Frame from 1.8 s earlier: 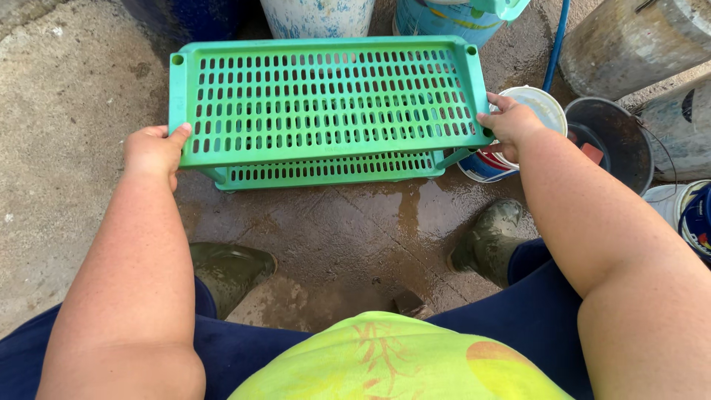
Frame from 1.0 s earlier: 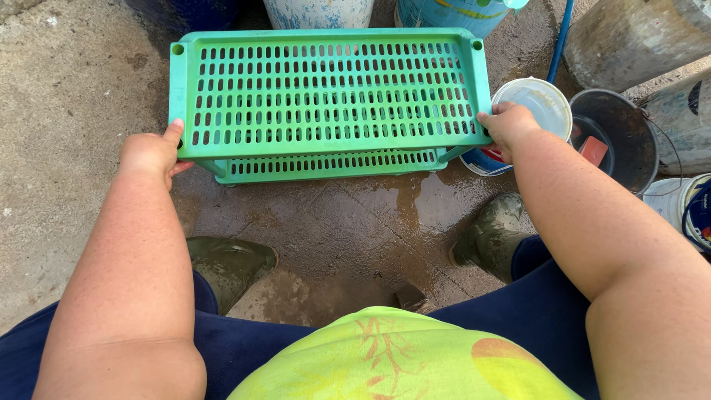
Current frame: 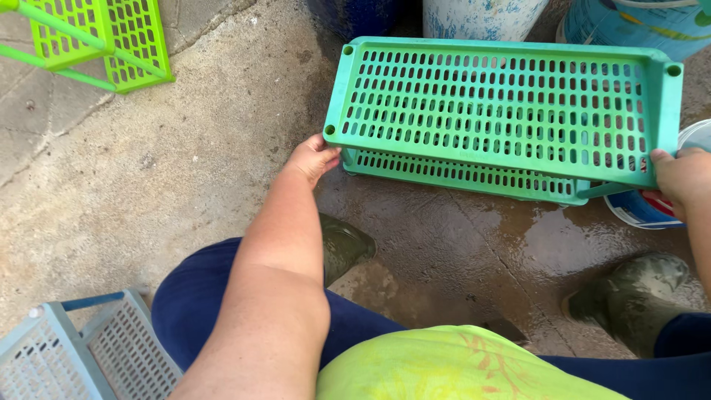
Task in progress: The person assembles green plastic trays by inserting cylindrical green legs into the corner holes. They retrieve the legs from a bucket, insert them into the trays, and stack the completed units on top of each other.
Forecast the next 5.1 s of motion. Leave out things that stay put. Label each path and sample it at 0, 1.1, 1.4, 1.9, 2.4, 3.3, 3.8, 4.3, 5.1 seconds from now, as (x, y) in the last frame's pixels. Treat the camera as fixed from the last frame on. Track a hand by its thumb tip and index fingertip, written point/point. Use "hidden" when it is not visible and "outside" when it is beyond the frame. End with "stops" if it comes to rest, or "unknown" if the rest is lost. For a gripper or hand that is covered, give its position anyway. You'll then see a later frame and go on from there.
green slotted plastic tray: (500, 108) (461, 116) (431, 113) (396, 112) (389, 108) (430, 125) (439, 135) (423, 128) (427, 138)
left hand: (340, 147)/(338, 135) (349, 151)/(341, 136) (353, 154)/(349, 137) (365, 151)/(359, 132) (363, 148)/(359, 128) (323, 112)/(323, 98) (352, 99)/(360, 80) (347, 90)/(352, 74) (369, 72)/(382, 66)
right hand: (657, 151)/(657, 160) (357, 146)/(340, 132) (336, 128)/(326, 122) (343, 162)/(317, 138) (345, 159)/(320, 138) (355, 81)/(354, 75) (331, 73)/(344, 51) (328, 66)/(331, 64) (351, 66)/(350, 62)

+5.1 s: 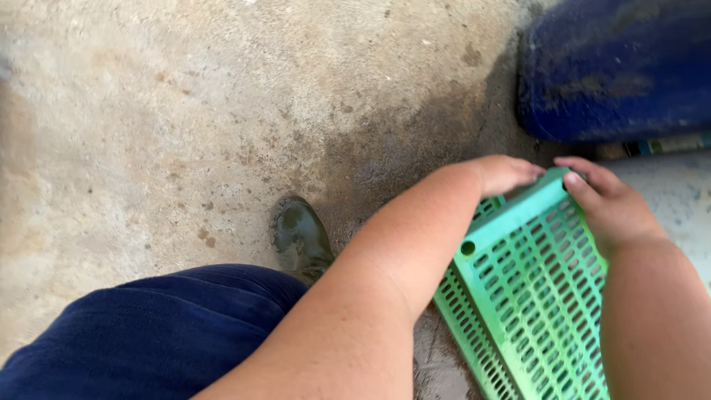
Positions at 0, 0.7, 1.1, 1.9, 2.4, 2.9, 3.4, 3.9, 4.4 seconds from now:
green slotted plastic tray: (561, 322) (579, 309) (542, 274) (532, 276) (537, 276) (526, 268) (611, 309) (588, 293) (597, 283)
left hand: (547, 181)/(552, 178) (547, 143)/(566, 111) (650, 330)/(660, 318) (678, 359)/(684, 333) (684, 358)/(683, 331) (659, 349)/(666, 326) outside outside outside
right hand: (564, 180)/(556, 165) (612, 322)/(626, 314) outside (636, 341)/(642, 326) (631, 338)/(638, 324) (634, 348)/(642, 332) outside/(609, 393) (579, 389)/(587, 368) outside/(593, 377)

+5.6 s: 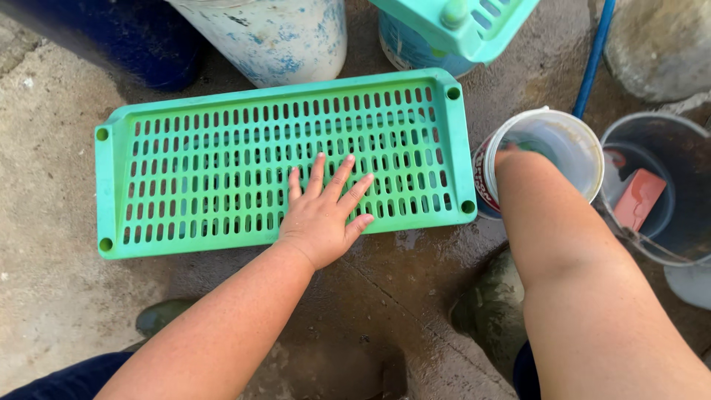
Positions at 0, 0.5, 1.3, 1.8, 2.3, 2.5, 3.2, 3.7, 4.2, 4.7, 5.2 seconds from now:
green slotted plastic tray: (467, 22) (467, 22) (467, 22) (467, 22) (467, 22) (467, 22) (467, 22) (467, 22) outside outside (356, 25)
green cylindrical leg: hidden hidden (475, 223) (492, 214) (490, 210) (492, 204) (472, 246) stops
green cylindrical leg: hidden hidden (403, 146) (329, 171) (341, 191) (345, 194) (356, 218) (522, 147) (429, 34) (426, 18) (488, 91)
left hand: (369, 218)/(369, 177) (369, 214)/(367, 174) (383, 226)/(384, 195) (297, 229)/(291, 223) (301, 254)/(295, 233) (302, 257)/(295, 233) (340, 234)/(354, 231) (313, 228)/(330, 219) (299, 208)/(314, 204) (303, 200)/(315, 191) (354, 282)/(355, 222)
right hand: (502, 175)/(489, 164) (501, 170)/(499, 151) (461, 220)/(463, 210) (472, 214)/(485, 212) (468, 206)/(481, 207) (473, 195)/(487, 198) (354, 324)/(322, 296) (484, 109)/(522, 101) (385, 63)/(418, 40) outside (469, 108)/(479, 90)

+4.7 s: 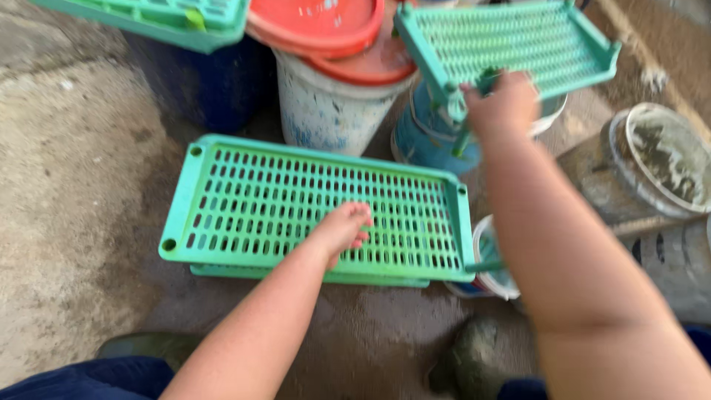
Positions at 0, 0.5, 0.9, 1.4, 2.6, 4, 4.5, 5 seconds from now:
green slotted plastic tray: (505, 50) (507, 95) (507, 95) (507, 95) (507, 95) (507, 95) (507, 95) hidden
green cylindrical leg: (473, 117) (508, 167) (501, 173) (505, 163) (470, 164) stops
left hand: (368, 212)/(370, 209) (405, 281)/(410, 234) (406, 278)/(412, 235) (408, 273)/(416, 233) (402, 272)/(408, 231) (398, 274)/(403, 234) (398, 270)/(405, 230) (401, 266)/(407, 226)
right hand: (461, 91)/(491, 82) (513, 166)/(518, 158) (504, 178)/(507, 171) (506, 153)/(516, 147) (466, 253)/(473, 245) (464, 249)/(467, 231) (472, 240)/(471, 231) (555, 214)/(553, 210)

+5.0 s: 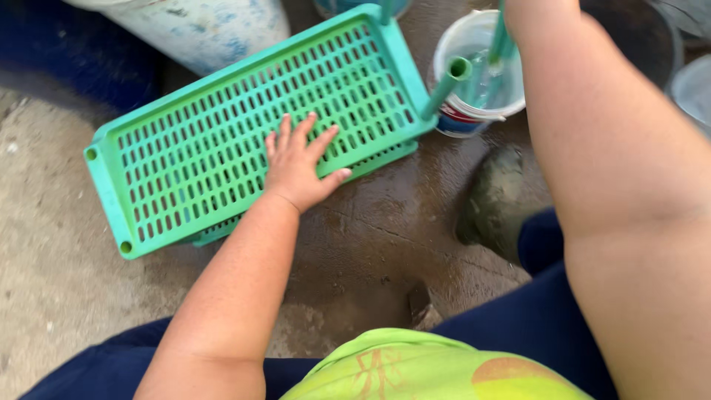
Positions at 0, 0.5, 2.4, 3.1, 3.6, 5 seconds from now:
green cylindrical leg: hidden hidden (291, 122) (53, 162) (57, 168) (74, 154)
green cylindrical leg: hidden hidden (89, 282) outside outside outside
left hand: (346, 174)/(333, 129) (219, 108)/(226, 64) (173, 196)/(157, 167) (21, 251)/(7, 239) (15, 244)/outside (134, 232)/(153, 222)
right hand: (508, 13)/(504, 9) (305, 54)/(310, 50) (278, 143)/(260, 124) (64, 159)/(49, 143) (54, 160)/(39, 146) (82, 290)/(67, 286)

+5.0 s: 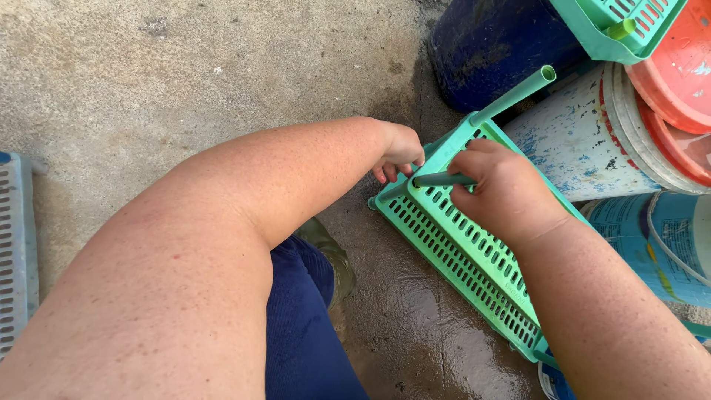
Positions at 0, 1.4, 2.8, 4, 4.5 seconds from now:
green slotted tray with lime pegs: (622, 24) outside outside outside (700, 255)
green cylindrical leg: (447, 179) hidden (439, 163) stops
left hand: (421, 162)/(416, 164) outside outside (570, 117)/(564, 106) (518, 133)/(510, 117)
right hand: (455, 193)/(452, 179) (600, 280)/(605, 261) outside outside outside

